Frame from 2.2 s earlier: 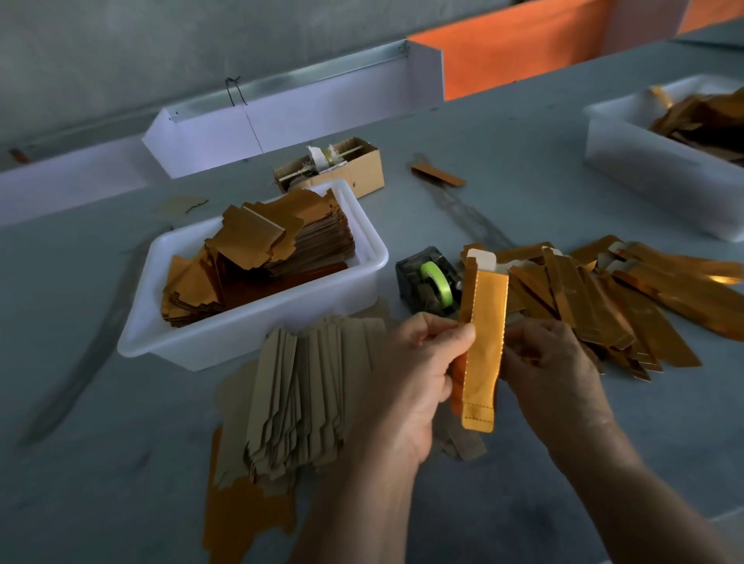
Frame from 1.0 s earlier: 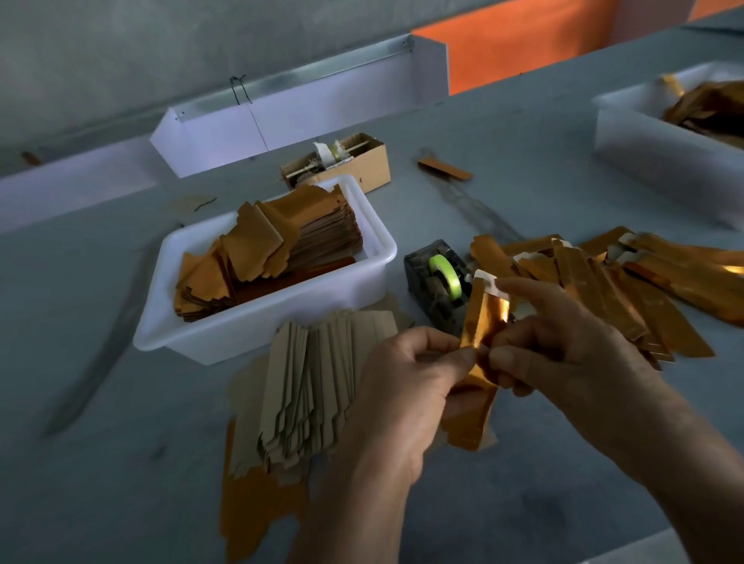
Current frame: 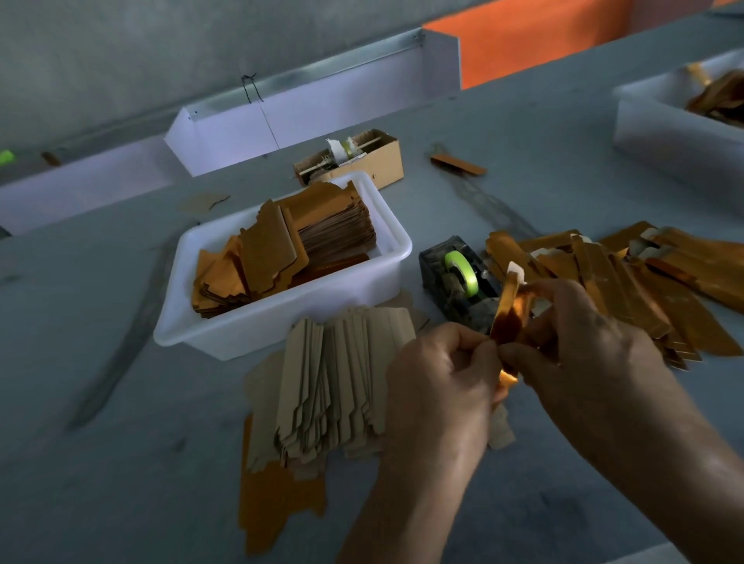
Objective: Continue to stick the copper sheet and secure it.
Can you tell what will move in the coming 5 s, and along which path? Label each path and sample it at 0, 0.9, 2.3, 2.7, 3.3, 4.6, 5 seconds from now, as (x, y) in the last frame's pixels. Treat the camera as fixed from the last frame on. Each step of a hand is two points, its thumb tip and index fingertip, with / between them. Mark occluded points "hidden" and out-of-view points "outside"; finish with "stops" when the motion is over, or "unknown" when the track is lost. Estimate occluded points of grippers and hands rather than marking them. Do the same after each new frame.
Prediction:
copper foil carton sheet: (507, 331) (488, 365) hidden (604, 305) stops
copper foil carton sheet: hidden hidden (331, 331) (406, 328) (424, 360) (456, 389) (460, 378)
left hand: (492, 340)/(509, 353) (472, 342)/(471, 342) (330, 343)/(312, 307) (444, 365)/(441, 365) (428, 348)/(404, 337) (456, 364)/(454, 351) (446, 347)/(443, 344)
right hand: (492, 340)/(514, 283) (467, 347)/(461, 328) (546, 298)/(537, 273) (434, 359)/(414, 360) (464, 367)/(446, 374) (460, 366)/(440, 364) (457, 356)/(445, 344)

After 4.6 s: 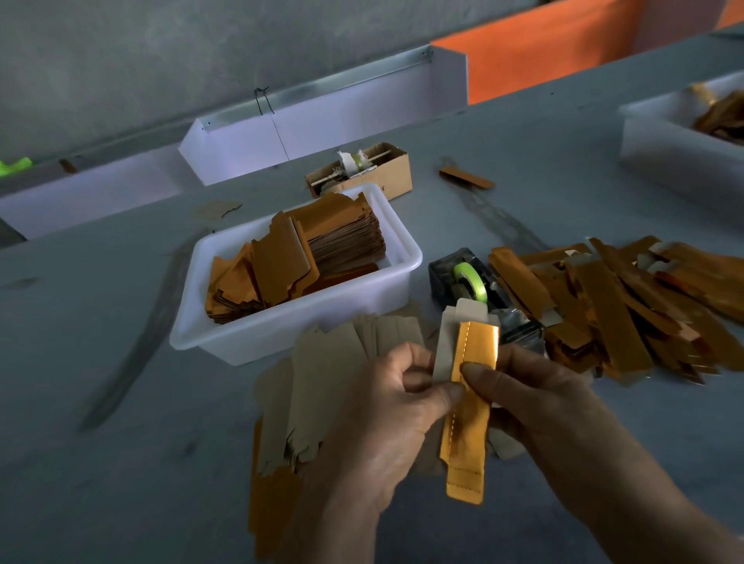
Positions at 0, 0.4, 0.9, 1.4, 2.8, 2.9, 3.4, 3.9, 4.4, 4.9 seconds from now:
copper foil carton sheet: (467, 398) (472, 387) (492, 348) (496, 394) (461, 370) (460, 369) (465, 370) (460, 373) (463, 377) (454, 376)
left hand: (467, 373)/(465, 361) (457, 357)/(454, 354) unknown
right hand: (471, 375)/(451, 373) (467, 366)/(455, 353) (477, 343)/(457, 358) (486, 341)/(493, 374) (516, 307)/(515, 316) (522, 324)/(524, 338) (522, 341)/(527, 352) (553, 341)/(550, 349) (467, 365)/(447, 361) (449, 362)/(462, 332)

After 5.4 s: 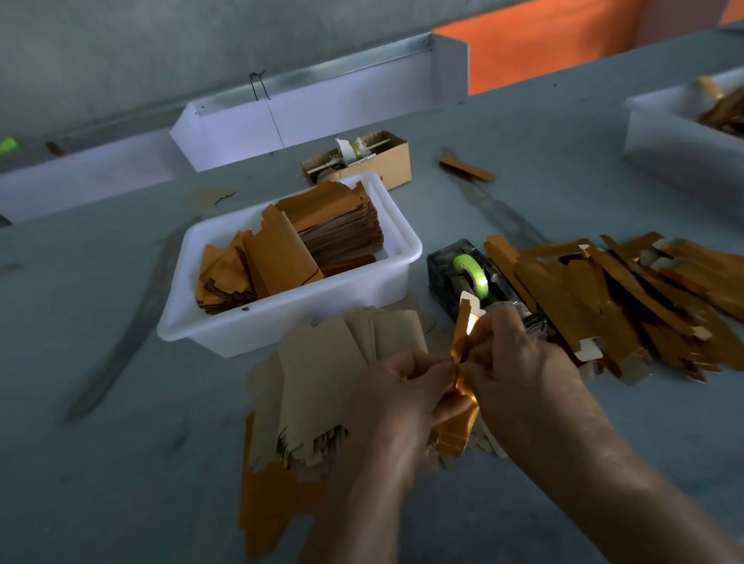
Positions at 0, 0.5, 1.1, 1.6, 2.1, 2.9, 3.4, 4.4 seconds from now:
copper foil carton sheet: (463, 372) (460, 369) (465, 360) (557, 310) (577, 305) stops
copper foil carton sheet: hidden hidden hidden hidden (313, 370) (332, 391) (372, 384) (412, 371)
left hand: (454, 368)/(460, 375) (446, 366)/(451, 368) (445, 366)/(446, 367) (407, 338)/(429, 325) (370, 377)/(353, 331) (327, 369)/(286, 356) (346, 356)/(329, 344) (428, 358)/(396, 330)
right hand: (458, 346)/(470, 335) (449, 363)/(480, 341) (459, 373)/(441, 356) (543, 306)/(543, 299) (572, 291)/(577, 271) (452, 375)/(436, 378) (447, 388)/(432, 386) (439, 374)/(426, 375)

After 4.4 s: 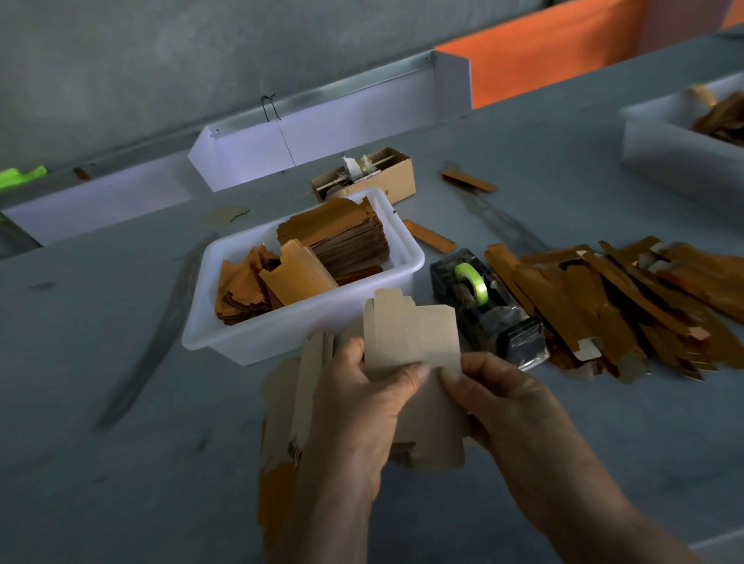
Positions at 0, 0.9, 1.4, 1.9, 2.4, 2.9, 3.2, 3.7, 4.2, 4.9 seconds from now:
copper foil carton sheet: (415, 372) (420, 360) (455, 403) (467, 378) (484, 363) (468, 352) (473, 359) (473, 358) (511, 330) (518, 333)
left hand: (429, 359)/(399, 335) (425, 344)/(444, 359) (454, 378)/(458, 370) (453, 368)/(450, 339) (485, 421)/(481, 372) (459, 351)/(459, 352) (460, 349)/(461, 356) (459, 348)/(462, 354) (499, 322)/(500, 331) (511, 325)/(512, 328)
right hand: (439, 375)/(427, 376) (431, 372)/(428, 368) (449, 364)/(431, 356) (452, 355)/(442, 351) (465, 354)/(451, 370) (530, 296)/(524, 316) (505, 312)/(507, 320) (511, 297)/(510, 303) (524, 336)/(522, 343) (550, 324)/(546, 331)

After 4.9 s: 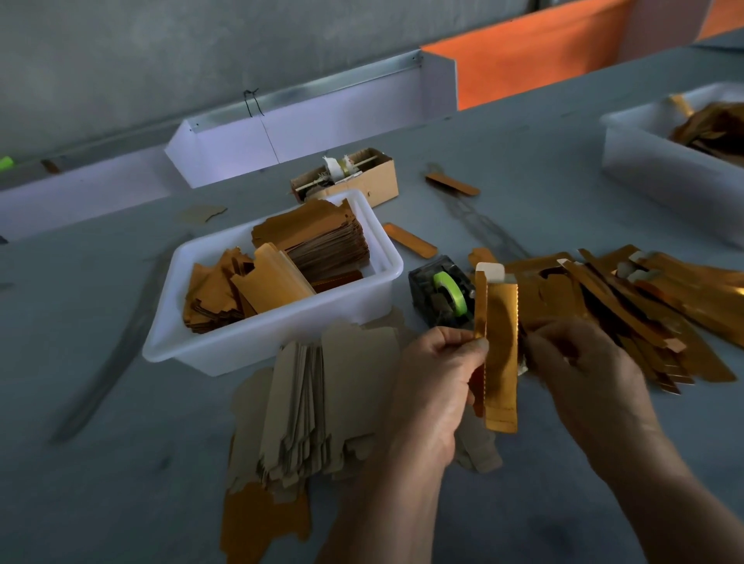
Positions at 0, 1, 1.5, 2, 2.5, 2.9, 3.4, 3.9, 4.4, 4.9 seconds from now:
copper foil carton sheet: (496, 348) (473, 384) (465, 385) (459, 372) (465, 380) (432, 378) (433, 374) (597, 294) (595, 309) (595, 309)
copper foil carton sheet: hidden hidden hidden hidden hidden hidden (332, 381) (332, 381) (343, 392) (340, 396)
left hand: (489, 339)/(490, 342) (473, 373)/(474, 370) (453, 372)/(464, 381) (445, 355)/(451, 362) (434, 369)/(457, 352) (422, 373)/(439, 370) (436, 374)/(442, 375) (354, 362)/(302, 345) (364, 387)/(309, 339) (373, 387)/(317, 341)
right hand: (529, 337)/(525, 345) (466, 373)/(481, 341) (455, 376)/(472, 353) (458, 382)/(476, 365) (507, 343)/(487, 325) (417, 429)/(425, 367) (437, 433)/(427, 367) (582, 310)/(591, 288) (375, 413)/(397, 413) (390, 406)/(404, 409)

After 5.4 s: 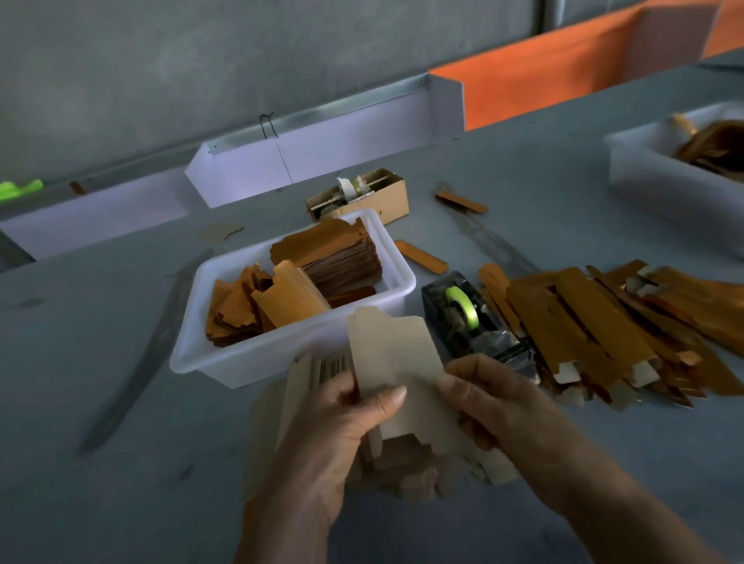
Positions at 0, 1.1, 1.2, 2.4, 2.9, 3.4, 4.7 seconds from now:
copper foil carton sheet: (399, 378) (408, 389) (410, 392) (445, 433) (462, 388) (459, 433) (481, 387)
left hand: (414, 395)/(401, 373) (420, 382)/(410, 374) (421, 384)/(411, 374) (450, 408)/(445, 406) (468, 457)/(462, 412) (454, 407)/(454, 410) (465, 375)/(472, 387)
right hand: (437, 385)/(434, 393) (430, 386)/(433, 386) (433, 387)/(435, 386) (435, 401)/(429, 390) (445, 385)/(435, 382) (451, 380)/(440, 394) (513, 357)/(513, 365)

